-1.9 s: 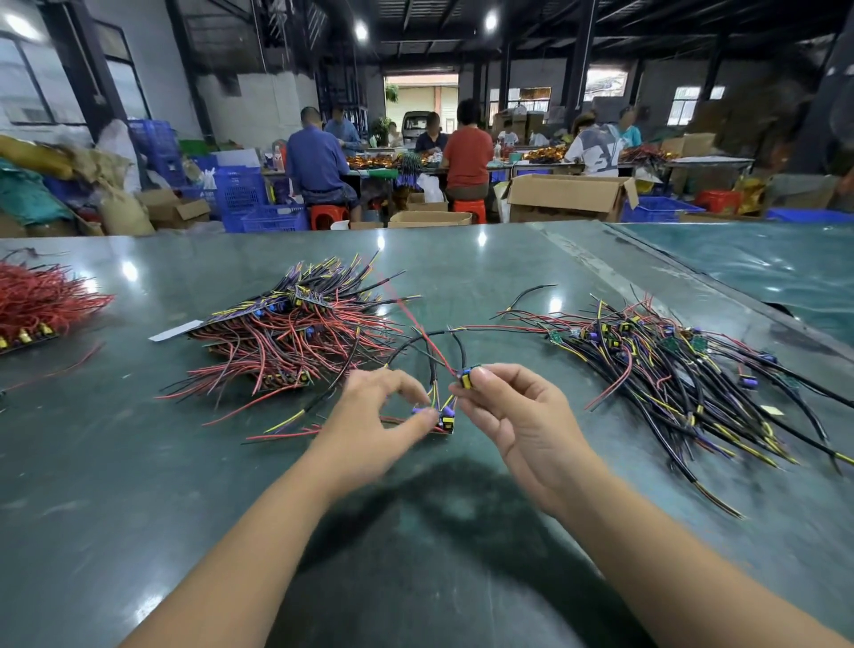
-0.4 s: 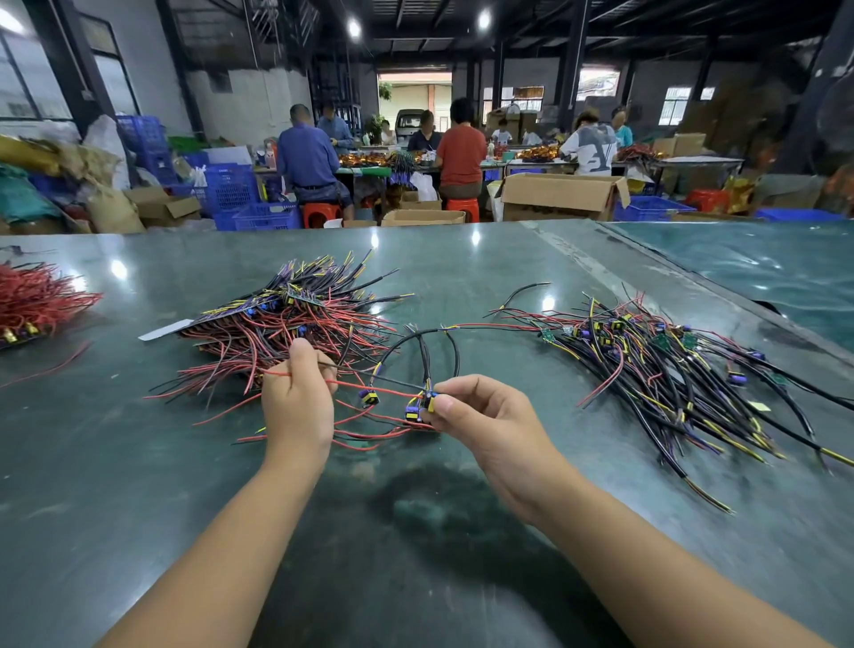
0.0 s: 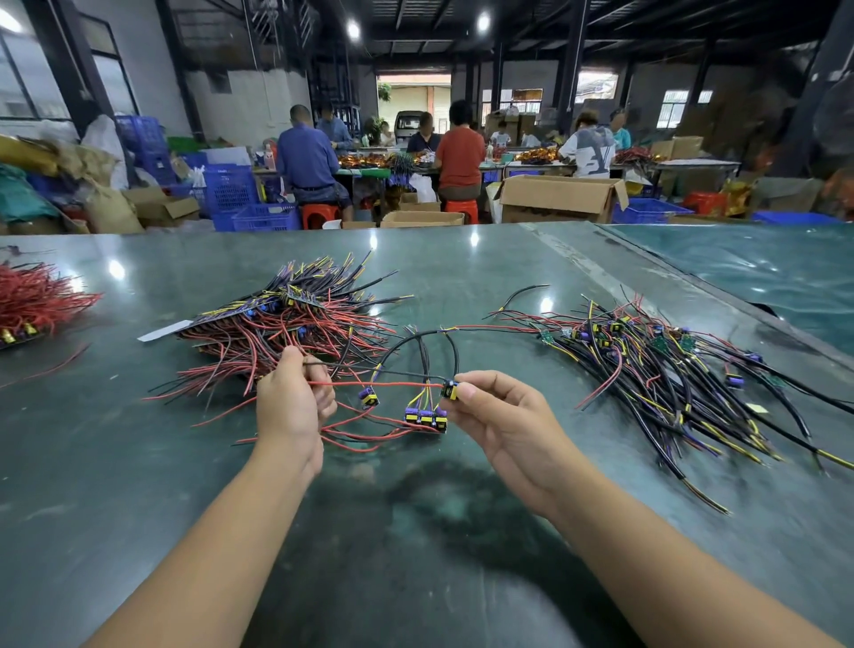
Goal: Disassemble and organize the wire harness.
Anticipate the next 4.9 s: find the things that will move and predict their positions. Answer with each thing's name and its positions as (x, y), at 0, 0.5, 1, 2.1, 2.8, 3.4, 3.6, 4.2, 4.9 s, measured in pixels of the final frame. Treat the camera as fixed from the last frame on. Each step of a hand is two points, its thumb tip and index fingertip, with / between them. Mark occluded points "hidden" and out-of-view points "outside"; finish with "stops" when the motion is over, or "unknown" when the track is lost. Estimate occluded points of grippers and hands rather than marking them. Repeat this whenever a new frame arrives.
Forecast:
black cable harness with small circuit board and red lead: (451, 390) (496, 335) (600, 340) hidden hidden hidden hidden hidden hidden
black cable harness with small circuit board and red lead: (370, 397) (370, 397) (373, 396) (339, 316) (409, 353) (417, 383) (419, 393) (439, 412) (436, 410)
left hand: (300, 350)/(317, 376) (301, 322)/(355, 356) (362, 382)/(370, 379) (342, 344)/(336, 323) (413, 357)/(387, 366) (433, 389)/(405, 384) (435, 392)/(403, 397) (437, 404)/(433, 397) (422, 402)/(426, 396)
right hand: (458, 391)/(454, 386) (501, 340)/(498, 330) (592, 355)/(607, 331) (463, 415)/(435, 405) (469, 385)/(450, 396) (446, 423)/(442, 426) (440, 440)/(441, 422) (446, 412)/(448, 445) (463, 408)/(464, 432)

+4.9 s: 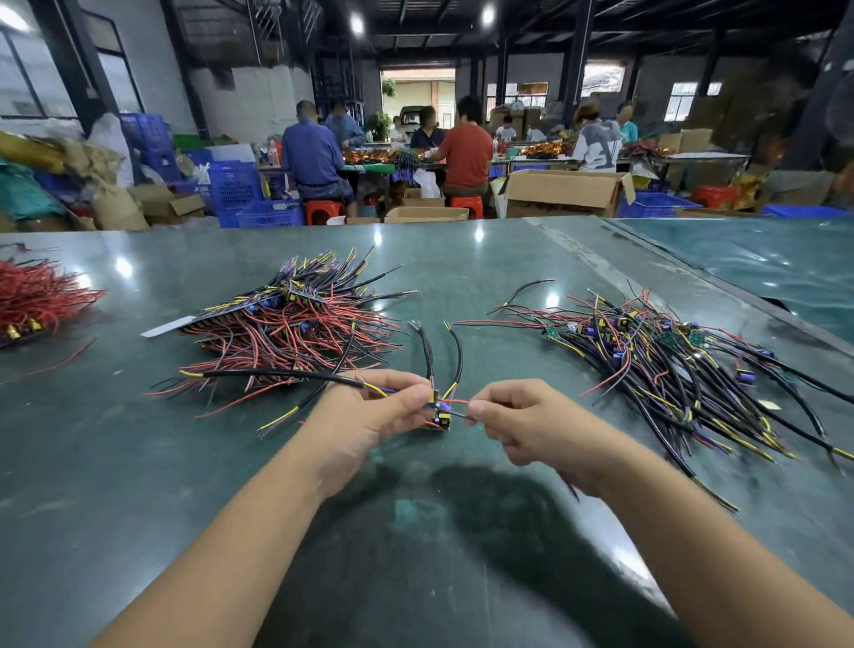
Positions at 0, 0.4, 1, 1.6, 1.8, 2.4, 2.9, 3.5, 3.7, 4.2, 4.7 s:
black cable harness with small circuit board and red lead: (439, 405) (401, 379) (410, 370) (454, 365) (470, 361) (675, 184) (601, 338) hidden hidden hidden hidden
black cable harness with small circuit board and red lead: (415, 408) (415, 408) (415, 408) (415, 408) (415, 408) (415, 408) (415, 408) (424, 395) (447, 337) (606, 282) (470, 379)
black cable harness with small circuit board and red lead: (430, 412) (430, 412) (430, 412) (430, 412) (430, 412) (430, 412) (430, 412) (436, 395) (457, 337) (615, 284) (462, 382)
black cable harness with small circuit board and red lead: (443, 420) (443, 420) (443, 420) (443, 420) (443, 420) (443, 420) (443, 420) (447, 396) (465, 337) (625, 285) (453, 383)
left hand: (425, 397)/(429, 391) (396, 376)/(398, 371) (400, 366)/(404, 360) (435, 377)/(451, 357) (435, 373)/(452, 351) (417, 364)/(435, 353) (387, 349)/(401, 344) (358, 363)/(378, 355) (359, 362)/(378, 354) (446, 391)/(437, 334) (450, 391)/(454, 395)
right hand: (467, 404)/(468, 428) (527, 382)/(521, 400) (421, 411)/(436, 445) (460, 371)/(447, 360) (470, 362)/(471, 357) (665, 148)/(647, 167) (584, 307)/(590, 311) (443, 398)/(441, 394) (475, 349)/(472, 343) (605, 288)/(603, 269) (456, 385)/(438, 384)

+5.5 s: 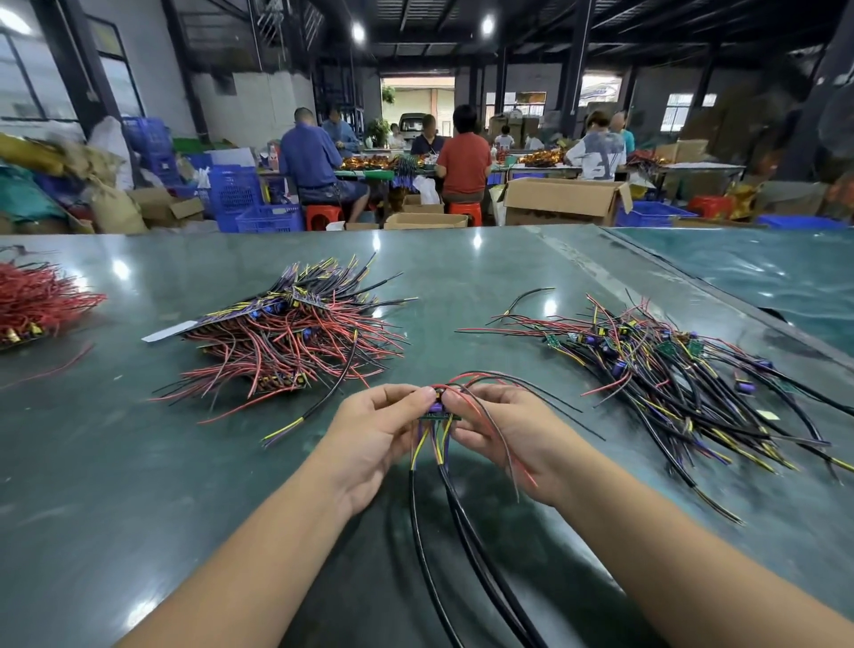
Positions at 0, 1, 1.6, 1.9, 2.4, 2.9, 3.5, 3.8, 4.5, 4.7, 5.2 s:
black cable harness with small circuit board and red lead: (444, 404) (464, 389) (436, 409) (428, 438) (425, 453) (443, 412) (417, 396) (416, 396) (413, 394) (409, 389) (413, 379)
black cable harness with small circuit board and red lead: (435, 405) hidden hidden (356, 401) stops
black cable harness with small circuit board and red lead: (426, 405) hidden hidden hidden (342, 402) stops
left hand: (435, 396)/(430, 395) (419, 370)/(427, 361) (416, 372)/(418, 377) (344, 344)/(346, 347) (326, 346)/(320, 351) (443, 397)/(450, 391) (413, 372)/(425, 374) (412, 368)/(417, 372) (409, 367)/(409, 378) (437, 395)/(426, 381) (440, 396)/(428, 381)
right hand: (441, 394)/(437, 394) (444, 387)/(466, 377) (418, 426)/(437, 416) (419, 457)/(434, 434) (414, 475)/(429, 449) (426, 424)/(442, 408) (433, 427)/(432, 445) (432, 428)/(428, 442) (432, 414)/(438, 444) (438, 411)/(448, 447) (441, 411)/(445, 437)

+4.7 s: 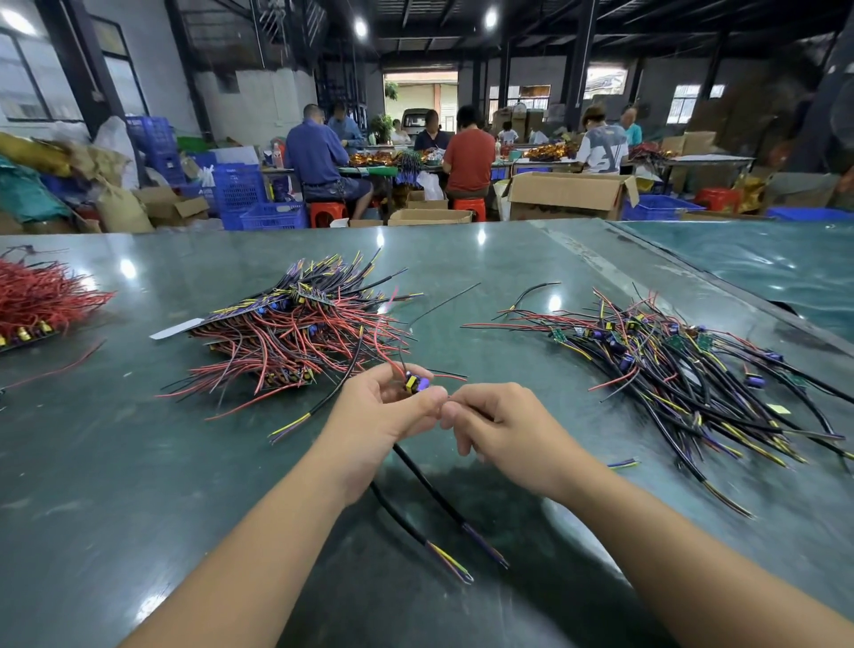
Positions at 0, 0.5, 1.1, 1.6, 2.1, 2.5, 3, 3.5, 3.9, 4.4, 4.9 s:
black cable harness with small circuit board and red lead: (416, 383) (420, 373) (432, 350) (411, 358) (368, 383) (417, 292) (603, 332) hidden hidden hidden hidden
black cable harness with small circuit board and red lead: (363, 397) (363, 397) (363, 397) (363, 397) (363, 397) (363, 397) (363, 397) (386, 386) (453, 395) (470, 400) (474, 405)
black cable harness with small circuit board and red lead: (349, 398) (349, 398) (349, 398) (349, 398) (349, 398) (349, 398) (349, 398) (372, 386) (438, 394) (453, 401) (460, 405)
left hand: (444, 390)/(432, 376) (447, 391)/(435, 376) (442, 386)/(436, 361) (438, 375)/(439, 380) (295, 324)/(341, 332) (233, 328)/(290, 318) (321, 365)/(336, 348) (375, 387)/(379, 375) (441, 411)/(437, 388) (450, 416)/(453, 396) (455, 412)/(464, 390)
right hand: (445, 406)/(455, 442) (448, 406)/(452, 432) (454, 387)/(449, 415) (439, 396)/(446, 424) (440, 408)/(432, 415) (501, 317)/(490, 320) (595, 341)/(597, 322) (489, 422)/(457, 429) (453, 395)/(441, 402) (451, 411)/(457, 405) (459, 399)/(448, 406)

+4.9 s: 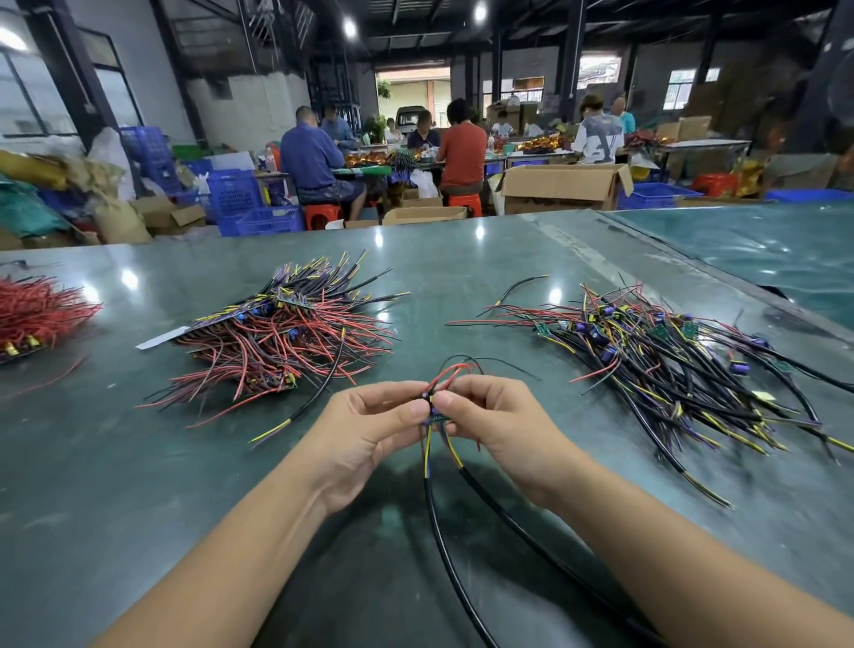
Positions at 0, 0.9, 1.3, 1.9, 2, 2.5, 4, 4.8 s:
black cable harness with small circuit board and red lead: (439, 405) (448, 407) (447, 430) (431, 445) (423, 457) (414, 445) (402, 437) (414, 427)
black cable harness with small circuit board and red lead: (427, 405) (359, 380) (339, 387) (308, 398) stops
left hand: (426, 412)/(436, 389) (363, 373)/(362, 356) (376, 368)/(386, 355) (423, 404)/(419, 413) (438, 409)/(438, 416) (342, 352)/(347, 351) (317, 340)/(326, 339) (417, 400)/(397, 381)
right hand: (433, 398)/(423, 406) (439, 396)/(437, 403) (433, 416)/(442, 428) (417, 429)/(422, 439) (412, 443)/(414, 451) (403, 455)/(408, 460) (399, 447)/(399, 452) (410, 458)/(407, 414)

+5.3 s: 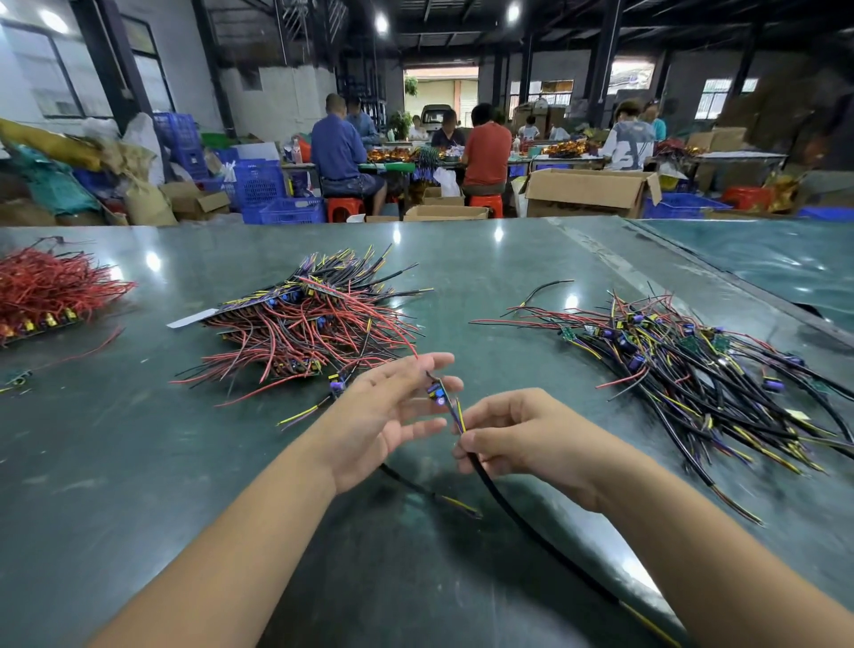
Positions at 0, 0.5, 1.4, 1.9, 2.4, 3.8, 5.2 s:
black cable harness with small circuit board and red lead: (438, 393) (442, 384) (382, 364) (339, 346) (681, 349) hidden hidden
black cable harness with small circuit board and red lead: (338, 385) (338, 385) (338, 385) (338, 385) (338, 385) (423, 413) (445, 402)
left hand: (430, 363)/(455, 359) (445, 386)/(448, 368) (414, 370)/(403, 358) (364, 334)/(356, 333) (318, 362)/(329, 349) (427, 385)/(433, 400) (332, 300)/(371, 325)
right hand: (459, 446)/(452, 443) (462, 432)/(461, 432) (469, 419)/(463, 462) (478, 375)/(480, 381) (676, 361)/(693, 338) (436, 450)/(434, 433) (450, 420)/(447, 450)

